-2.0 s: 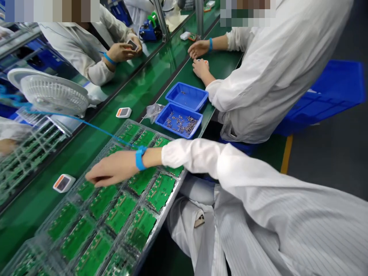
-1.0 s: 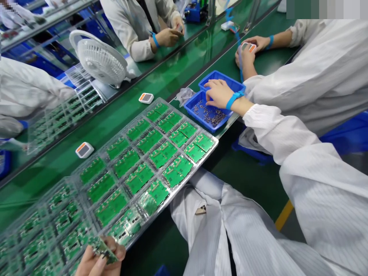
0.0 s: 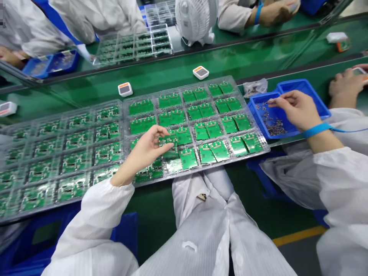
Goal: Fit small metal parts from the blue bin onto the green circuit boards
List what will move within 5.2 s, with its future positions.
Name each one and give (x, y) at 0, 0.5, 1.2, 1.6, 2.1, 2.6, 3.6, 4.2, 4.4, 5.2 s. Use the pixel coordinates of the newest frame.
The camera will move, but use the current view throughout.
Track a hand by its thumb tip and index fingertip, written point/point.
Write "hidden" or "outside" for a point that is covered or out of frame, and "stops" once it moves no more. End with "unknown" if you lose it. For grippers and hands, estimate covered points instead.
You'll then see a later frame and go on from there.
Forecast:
green circuit board: (168, 146) (173, 159) (175, 162) stops
small metal parts: (270, 102) (249, 106) (179, 109) (180, 111) (175, 113) (177, 109) (189, 96) stops
left hand: (174, 144)/(168, 136) (181, 157)/(177, 154) (181, 113)/(179, 110) (179, 115)/(178, 112) (178, 114)/(178, 112) (178, 112)/(178, 111) (173, 110)/(173, 102) (185, 121)/(186, 116) stops
right hand: (275, 95)/(270, 99) (251, 96)/(253, 104) (176, 108)/(178, 112) (175, 107)/(184, 117) (172, 115)/(177, 115) (173, 110)/(178, 114) (186, 90)/(190, 99) (186, 89)/(189, 99) (187, 91)/(189, 100) (186, 93)/(188, 101)

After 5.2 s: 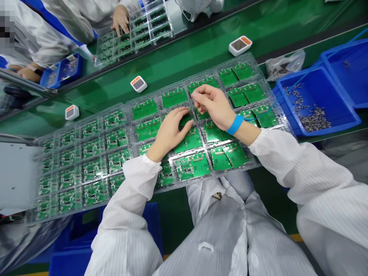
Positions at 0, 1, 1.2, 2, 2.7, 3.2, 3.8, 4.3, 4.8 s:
green circuit board: (184, 169) (184, 169) (184, 169) (184, 169) (184, 169) (184, 169) (178, 170) (174, 113) (173, 109)
small metal parts: (193, 95) (184, 108) (183, 112) (187, 101) (183, 105) (190, 97) (188, 97) (188, 100) (186, 104)
left hand: (193, 123)/(192, 113) (179, 115)/(184, 114) (180, 117)/(184, 114) (193, 160)/(191, 155) (184, 111)/(180, 108) (191, 164)/(188, 159) (182, 170)/(183, 164) (175, 103)/(173, 102) (183, 115)/(172, 99)
right hand: (189, 91)/(194, 97) (182, 112)/(180, 108) (181, 115)/(183, 111) (187, 101)/(185, 102) (186, 107)/(183, 106) (185, 97)/(189, 98) (184, 98)/(189, 98) (186, 103)/(187, 98) (182, 104)/(187, 106)

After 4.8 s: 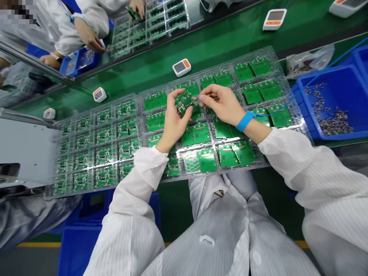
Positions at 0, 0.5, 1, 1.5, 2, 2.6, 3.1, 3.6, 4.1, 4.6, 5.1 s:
green circuit board: (185, 101) (189, 106) (191, 104) (191, 103) (191, 104) (191, 106) (190, 107) (192, 108) (191, 107) (188, 106) (187, 161)
left hand: (195, 109)/(184, 92) (199, 111)/(190, 86) (197, 110)/(195, 95) (196, 109)/(195, 97) (196, 110)/(197, 98) (195, 113)/(195, 91) (194, 112)/(197, 94) (196, 113)/(199, 93) (196, 113)/(198, 93) (194, 110)/(193, 96) (189, 158)/(191, 147)

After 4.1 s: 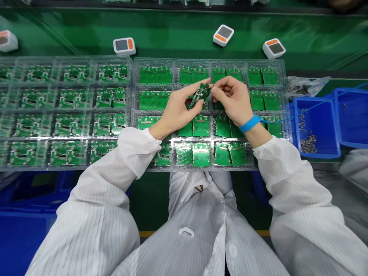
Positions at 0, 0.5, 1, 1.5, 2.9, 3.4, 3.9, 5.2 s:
green circuit board: (200, 95) (197, 92) (181, 152) (183, 154) stops
green circuit board: (201, 155) (201, 155) (201, 155) (201, 155) (195, 100) (198, 103) (199, 101) (203, 80)
left hand: (206, 102)/(212, 81) (206, 98)/(207, 83) (186, 149)/(192, 139) (191, 167)/(199, 161) (190, 92)/(183, 95) (191, 93)/(191, 98) (191, 94)/(193, 99) (202, 76)/(189, 72)
right hand: (211, 88)/(212, 91) (215, 84)/(209, 90) (214, 79)/(208, 93) (207, 81)/(207, 95) (209, 88)/(203, 95) (213, 96)/(203, 91) (209, 89)/(207, 92) (212, 89)/(214, 85)

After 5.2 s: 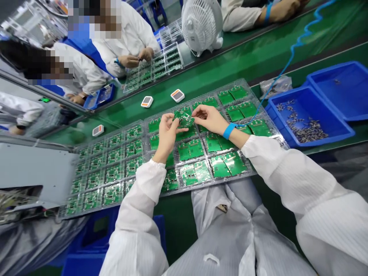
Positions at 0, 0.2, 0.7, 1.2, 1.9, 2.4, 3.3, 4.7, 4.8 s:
green circuit board: (184, 118) (182, 117) (184, 124) (183, 121) (182, 129) (183, 129) (185, 123) stops
small metal parts: (193, 116) (192, 117) (191, 115) (191, 116) (189, 122) (188, 124) (193, 117) stops
left hand: (181, 117)/(174, 117) (181, 120)/(176, 120) (182, 119)/(175, 117) (181, 122)/(176, 113) (189, 124)/(188, 124) (188, 124)/(187, 125) (190, 129)/(187, 114) stops
right hand: (192, 121)/(193, 117) (191, 120)/(193, 117) (189, 118)/(192, 114) (189, 117)/(190, 117) (187, 123)/(188, 122) (185, 126)/(190, 124) (188, 118)/(195, 117) stops

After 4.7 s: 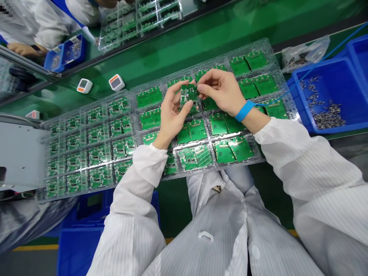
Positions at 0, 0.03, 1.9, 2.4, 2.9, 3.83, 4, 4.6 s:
green circuit board: (189, 95) (189, 95) (190, 103) (191, 103) (191, 100) (193, 110) (192, 109) (194, 98)
small metal parts: hidden hidden hidden hidden outside (198, 95) (197, 97) (205, 91)
left hand: (195, 104)/(191, 82) (195, 104)/(191, 82) (196, 103)/(184, 87) (196, 104)/(186, 87) (196, 102)/(189, 88) (200, 99)/(199, 103) (201, 100)/(199, 105) (195, 103)/(191, 79)

